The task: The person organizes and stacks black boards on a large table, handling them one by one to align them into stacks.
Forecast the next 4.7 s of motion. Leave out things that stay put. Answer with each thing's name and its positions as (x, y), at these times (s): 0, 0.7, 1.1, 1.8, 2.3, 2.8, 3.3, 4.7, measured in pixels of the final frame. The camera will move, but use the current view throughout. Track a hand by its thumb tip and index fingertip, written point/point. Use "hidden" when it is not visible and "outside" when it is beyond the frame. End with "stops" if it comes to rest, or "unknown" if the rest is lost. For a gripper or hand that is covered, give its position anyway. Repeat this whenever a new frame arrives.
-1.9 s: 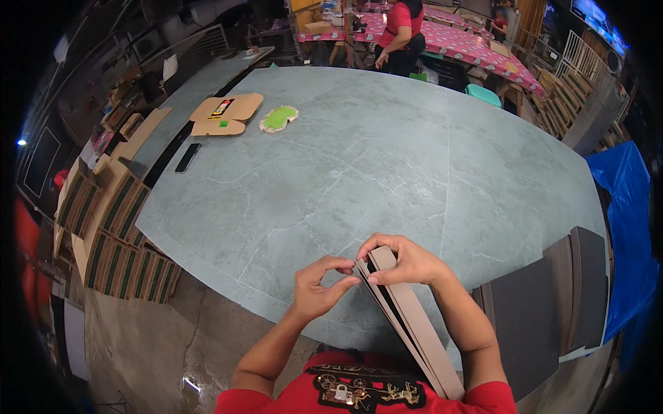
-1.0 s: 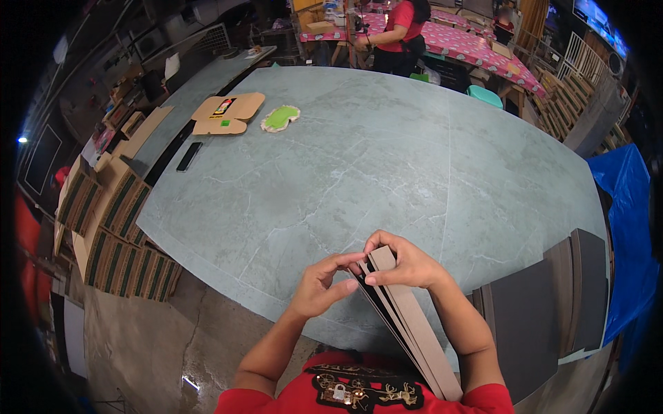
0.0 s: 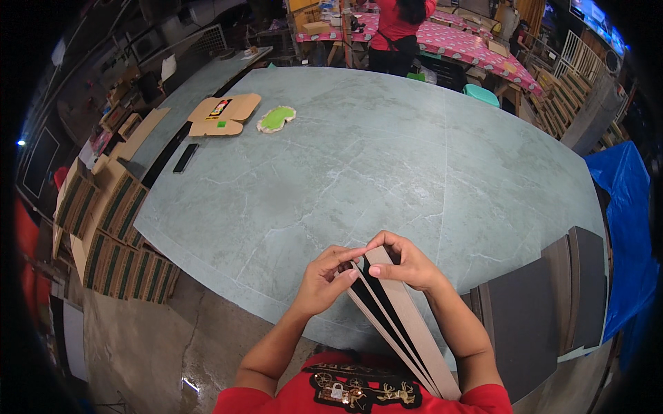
stack of black boards: (404, 323) (402, 323) (401, 324) (402, 325) (402, 325) (401, 326) (400, 327) (401, 347)
right hand: (370, 272)/(366, 253) (369, 270)/(366, 254) (370, 268)/(364, 252) (373, 266)/(367, 251) (374, 265)/(367, 253) (377, 265)/(371, 251) (375, 267)/(371, 252) (561, 297)/(567, 270)

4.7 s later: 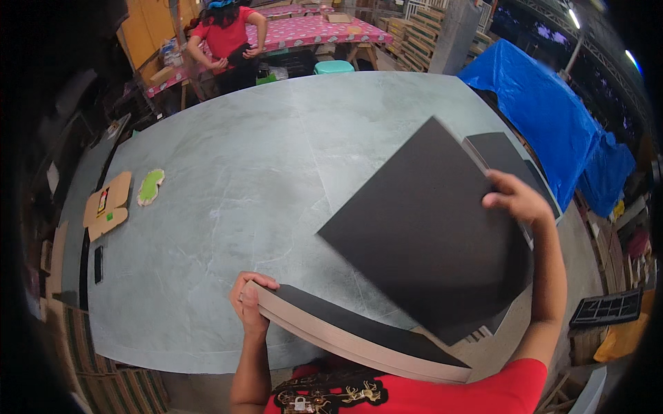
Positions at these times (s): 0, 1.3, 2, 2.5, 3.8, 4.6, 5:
stack of black boards: (350, 333) (303, 306) (258, 258) (190, 228) (179, 226) stops
thin bundle of black boards: (430, 230) (470, 246) (470, 246) (470, 246) (470, 246) hidden hidden
stack of black boards: (434, 270) (434, 270) (434, 270) (434, 270) (434, 270) (490, 265) (489, 298)
left hand: (247, 291)/(262, 282) (171, 271)/(190, 244) (211, 274)/(208, 278) (147, 247)/(149, 257) (206, 201)/(198, 188) (429, 225)/(406, 226) (386, 290)/(383, 266)
right hand: (480, 206)/(475, 177) (373, 331)/(404, 292) (317, 263)/(337, 271) (280, 244)/(291, 233) (511, 303)/(509, 313) (515, 291)/(503, 298) (498, 330)/(507, 322)

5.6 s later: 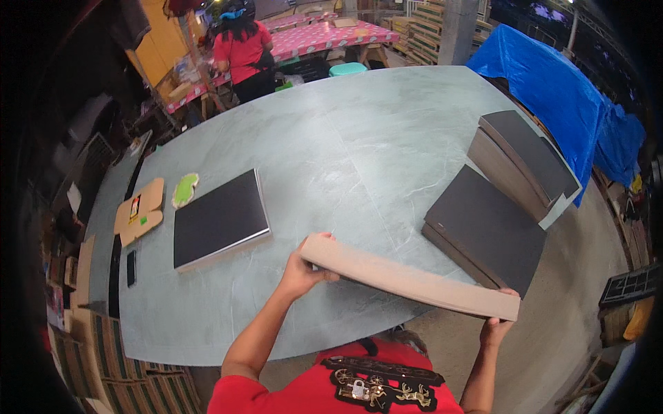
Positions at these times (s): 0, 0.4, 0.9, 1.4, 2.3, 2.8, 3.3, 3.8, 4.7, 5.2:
stack of black boards: (409, 282) (394, 285) (372, 286) (374, 248) (359, 242) (359, 251) stops
left hand: (337, 281)/(327, 237) (345, 288)/(326, 228) (328, 285)/(287, 248) (328, 264)/(301, 232) (312, 266)/(303, 241) (309, 265)/(299, 246) (309, 262)/(305, 242) stops
right hand: (490, 322)/(500, 289) (543, 324)/(503, 283) (329, 278)/(294, 242) (318, 249)/(307, 235) (318, 251)/(309, 243) (319, 252)/(311, 242) (320, 251)/(311, 241) (320, 249)/(311, 240) stops

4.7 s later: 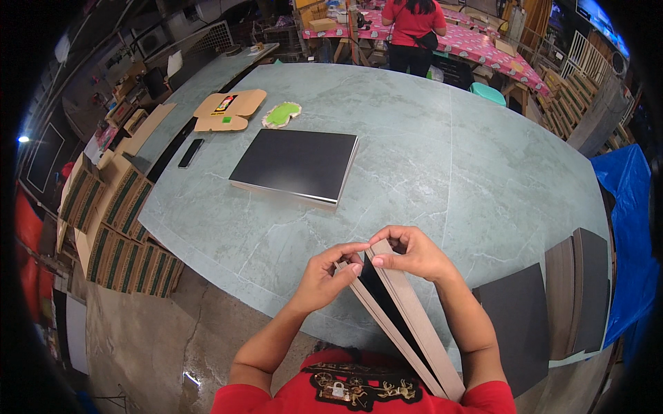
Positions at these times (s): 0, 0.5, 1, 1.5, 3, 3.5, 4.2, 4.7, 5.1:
stack of black boards: (403, 319) (403, 319) (402, 319) (401, 320) (403, 320) (402, 320) (402, 320) (399, 324) (405, 339)
left hand: (358, 270)/(365, 248) (358, 270)/(365, 248) (356, 272)/(362, 251) (354, 271)/(359, 249) (362, 272)/(368, 246) (359, 270)/(358, 250) (365, 271)/(370, 246) (360, 274)/(365, 249) (367, 285)/(370, 244)
right hand: (371, 264)/(370, 248) (376, 262)/(369, 246) (375, 263)/(367, 249) (373, 264)/(365, 252) (376, 260)/(374, 246) (375, 260)/(373, 245) (377, 260)/(372, 245) (381, 258)/(375, 244) (466, 297)/(472, 271)

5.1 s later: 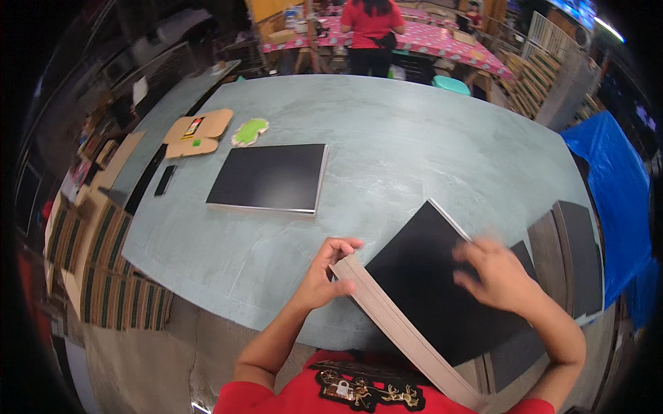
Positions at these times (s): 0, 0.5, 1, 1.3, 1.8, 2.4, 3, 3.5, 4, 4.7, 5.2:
stack of black boards: (404, 333) (404, 343) (389, 301) (312, 190) (283, 178) stops
thin bundle of black boards: (440, 282) (440, 271) (440, 271) (440, 271) (440, 271) (461, 298) (543, 328) hidden hidden hidden hidden
stack of black boards: (513, 347) (513, 347) (513, 347) (513, 347) (513, 347) (513, 347) (513, 347) (543, 333) (531, 356) (408, 359) (410, 332)
left hand: (358, 287)/(356, 248) (356, 309)/(369, 265) (324, 279)/(331, 250) (255, 182)/(247, 176) (237, 177)/(227, 172) (406, 241)/(398, 228) (510, 254)/(507, 236) (499, 274)/(485, 262) (464, 297)/(457, 278) (368, 264)/(375, 248) (365, 296)/(356, 251)
right hand: (456, 285)/(458, 259) outside/(472, 397) (459, 355)/(478, 347) (374, 197)/(388, 206) (329, 177)/(343, 185) (497, 335)/(509, 334) (528, 375)/(539, 373) (525, 370)/(516, 370) (519, 385)/(520, 382) outside/(495, 372) (411, 312)/(399, 266)

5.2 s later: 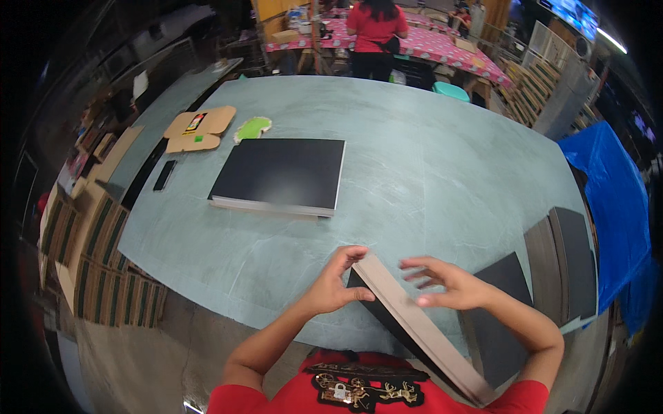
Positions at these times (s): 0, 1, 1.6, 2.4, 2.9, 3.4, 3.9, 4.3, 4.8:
stack of black boards: (420, 329) (406, 315) stops
left hand: (371, 295)/(362, 251) (353, 294)/(347, 270) (357, 294)/(353, 266) (358, 295)/(355, 264) (353, 286)/(354, 268) (353, 284)/(357, 265) (352, 284)/(352, 263) (357, 286)/(361, 262) (357, 286)/(359, 265)
right hand: (417, 311)/(405, 266) (367, 285)/(356, 269) (367, 285)/(356, 267) (367, 287)/(358, 267) (366, 287)/(361, 267) (369, 285)/(361, 267) (370, 282)/(362, 264) stops

